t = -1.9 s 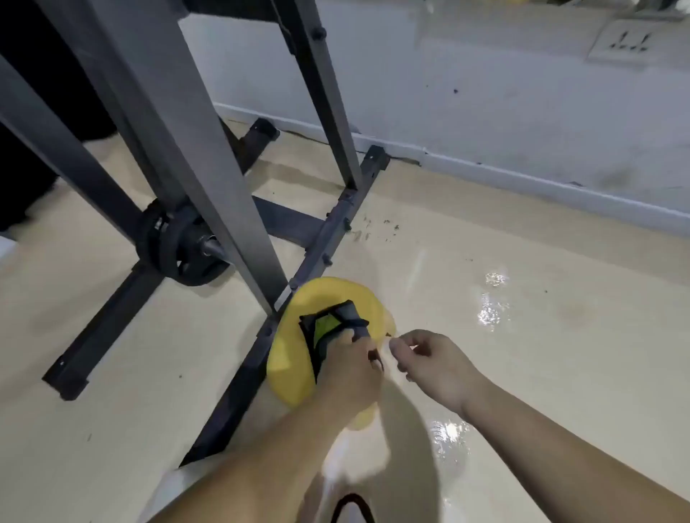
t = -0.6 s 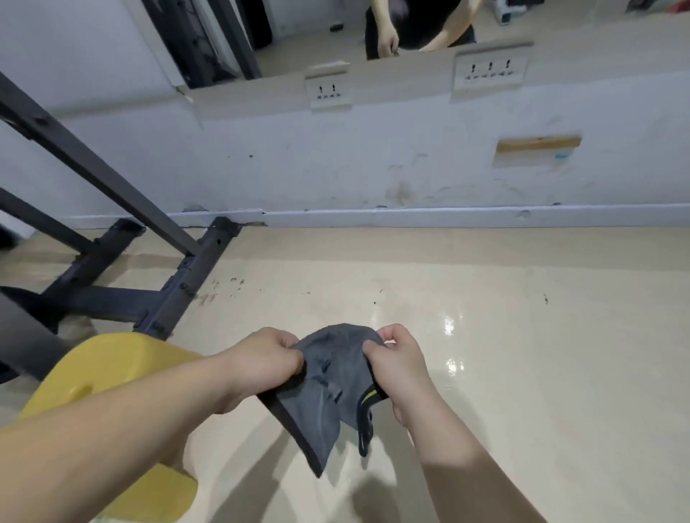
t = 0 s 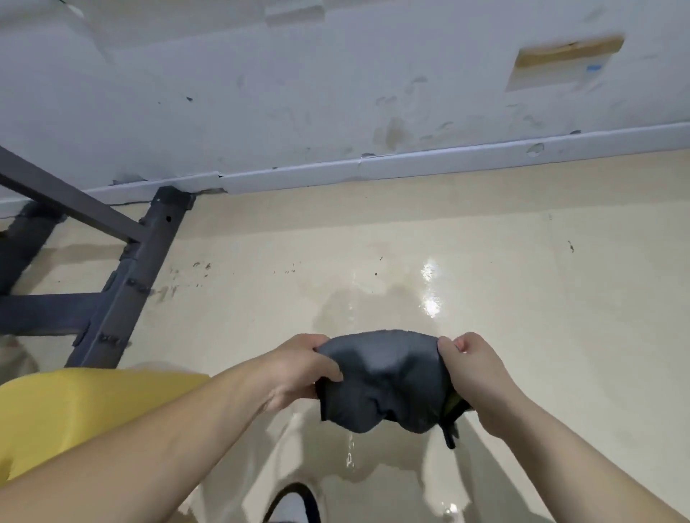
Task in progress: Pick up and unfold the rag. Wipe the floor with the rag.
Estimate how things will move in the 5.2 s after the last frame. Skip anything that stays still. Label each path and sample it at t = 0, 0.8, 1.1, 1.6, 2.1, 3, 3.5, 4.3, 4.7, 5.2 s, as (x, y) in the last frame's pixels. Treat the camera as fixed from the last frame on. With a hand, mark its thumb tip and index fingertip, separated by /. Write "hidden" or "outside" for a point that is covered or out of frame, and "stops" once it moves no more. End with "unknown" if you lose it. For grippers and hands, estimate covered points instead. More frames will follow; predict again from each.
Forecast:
dark gray rag with black trim: (386, 377) (317, 309) (318, 294) (372, 322) (325, 289) (351, 295) (353, 322) (237, 283) (220, 292) (263, 306)
left hand: (335, 379)/(341, 367) (337, 317)/(319, 291) (338, 294)/(318, 269) (392, 342)/(389, 306) (341, 283)/(326, 264) (374, 300)/(367, 276) (373, 332)/(373, 299) (251, 288)/(253, 265) (241, 285)/(221, 276) (287, 312)/(279, 285)
right hand: (446, 342)/(456, 359) (362, 307)/(366, 307) (398, 319)/(431, 296) (432, 337)/(449, 310) (426, 332)/(457, 292) (424, 327)/(455, 279) (403, 296)/(394, 265) (294, 309)/(294, 258) (296, 305)/(292, 255) (340, 294)/(347, 242)

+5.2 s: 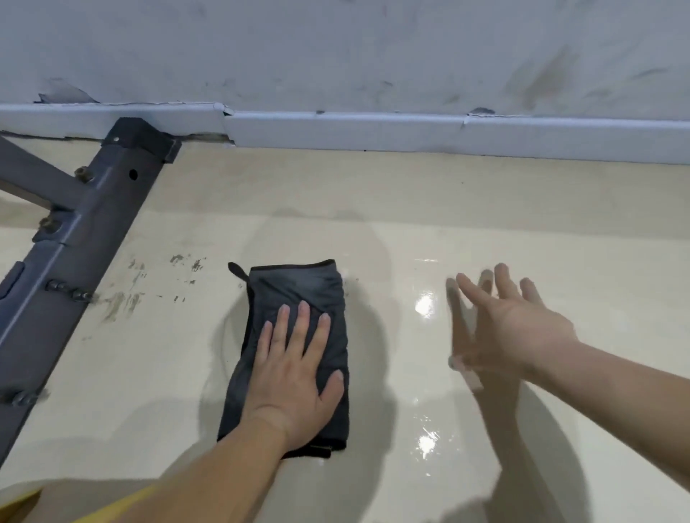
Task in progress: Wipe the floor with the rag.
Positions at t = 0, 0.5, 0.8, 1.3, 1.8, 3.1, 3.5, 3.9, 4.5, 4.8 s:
dark gray rag with black trim: (291, 356) (402, 253) (449, 209) (469, 297) (574, 350) (673, 320) outside (524, 367) outside outside
left hand: (335, 371)/(319, 318) (441, 262)/(430, 222) (485, 219)/(477, 191) (516, 318)/(504, 274) (625, 351)/(595, 305) outside outside (572, 362)/(533, 316) outside outside
right hand: (443, 358)/(458, 261) (487, 373)/(498, 278) (490, 372)/(499, 277) (603, 318)/(588, 322) outside outside outside outside outside outside

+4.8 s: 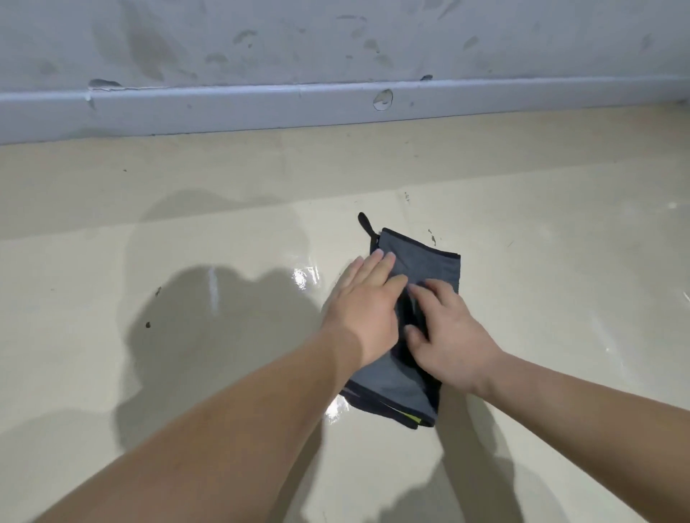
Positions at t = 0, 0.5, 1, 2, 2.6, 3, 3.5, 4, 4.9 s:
dark gray rag with black trim: (401, 327) (414, 323) (487, 321) (601, 316) outside (664, 343) (524, 230) (409, 165) (609, 305)
left hand: (384, 301)/(402, 271) (368, 313)/(384, 287) (478, 318)/(468, 308) (499, 341)/(501, 327) (657, 328)/(660, 297) (564, 303)/(564, 290) (446, 253)/(377, 201) (437, 254)/(381, 195) (525, 251)/(517, 224)
right hand: (407, 327)/(408, 284) (371, 354)/(388, 288) (453, 355)/(458, 288) (550, 318)/(588, 297) (665, 347)/(685, 322) (612, 340)/(648, 318) (482, 244)/(501, 206) (380, 184)/(384, 150) (585, 330)/(588, 280)

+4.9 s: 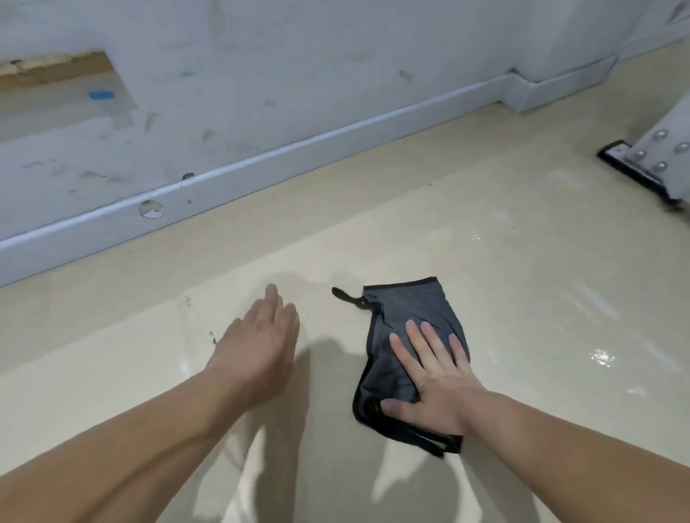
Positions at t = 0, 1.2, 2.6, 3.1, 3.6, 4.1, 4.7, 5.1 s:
dark gray rag with black trim: (412, 361) (490, 277) (469, 192) (569, 241) (538, 218) (488, 166) (524, 233) (625, 305)
left hand: (292, 335)/(288, 303) (456, 260)/(448, 241) (432, 272)/(412, 208) (491, 263)/(477, 206) (497, 259)/(464, 196) (484, 257)/(460, 194) (488, 261)/(457, 200) (592, 309)/(617, 277)
right hand: (382, 404)/(394, 334) (468, 304)/(471, 256) (442, 213)/(454, 180) (535, 254)/(553, 226) (497, 229)/(518, 201) (445, 165)/(472, 154) (499, 252)/(503, 225) (596, 325)/(605, 294)

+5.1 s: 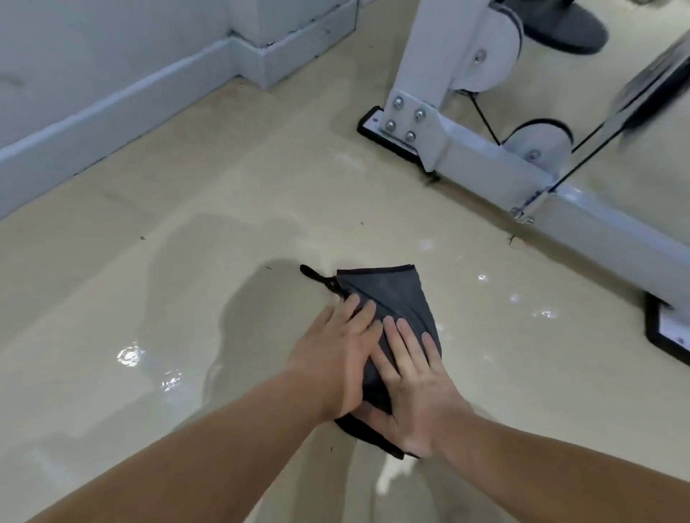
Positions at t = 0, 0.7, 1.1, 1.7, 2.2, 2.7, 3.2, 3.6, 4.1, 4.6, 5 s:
dark gray rag with black trim: (386, 350) (397, 365) (403, 368) (483, 329) (471, 489) (428, 449) outside outside outside (537, 339) (570, 411)
left hand: (357, 366)/(377, 309) (415, 415)/(408, 346) (433, 396)/(416, 336) (514, 352)/(493, 306) (516, 522)/(463, 461) (458, 469)/(424, 408) outside outside/(372, 502) outside/(544, 500) (572, 363)/(544, 309) (606, 462)/(575, 398)
right hand: (355, 404)/(373, 332) (435, 385)/(440, 356) (512, 363)/(509, 347) (558, 332)/(547, 305) (463, 389)/(443, 361) (460, 411)/(448, 355) (446, 522)/outside outside (604, 436)/(609, 432) (627, 396)/(599, 366) (613, 433)/(587, 383)

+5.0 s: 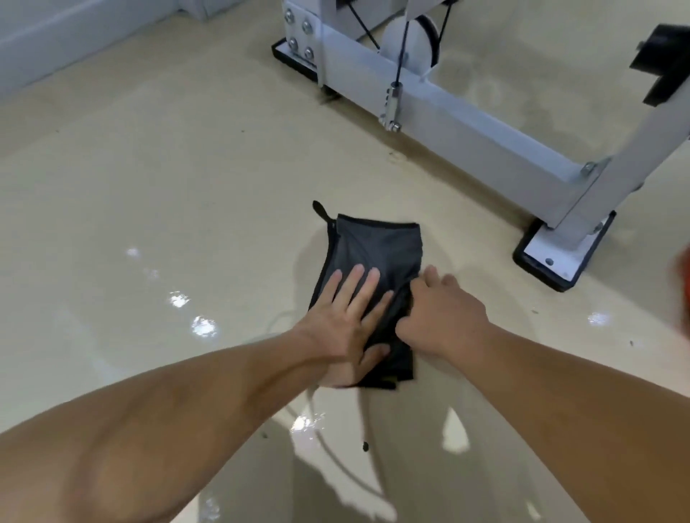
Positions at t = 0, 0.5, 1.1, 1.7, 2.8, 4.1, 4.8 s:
dark gray rag with black trim: (369, 297) (170, 443) outside outside outside outside outside
left hand: (385, 343)/(385, 289) (190, 500)/(196, 427) outside/(0, 485) outside outside outside outside
right hand: (404, 320)/(414, 284) (184, 393)/(198, 382) outside outside outside outside outside

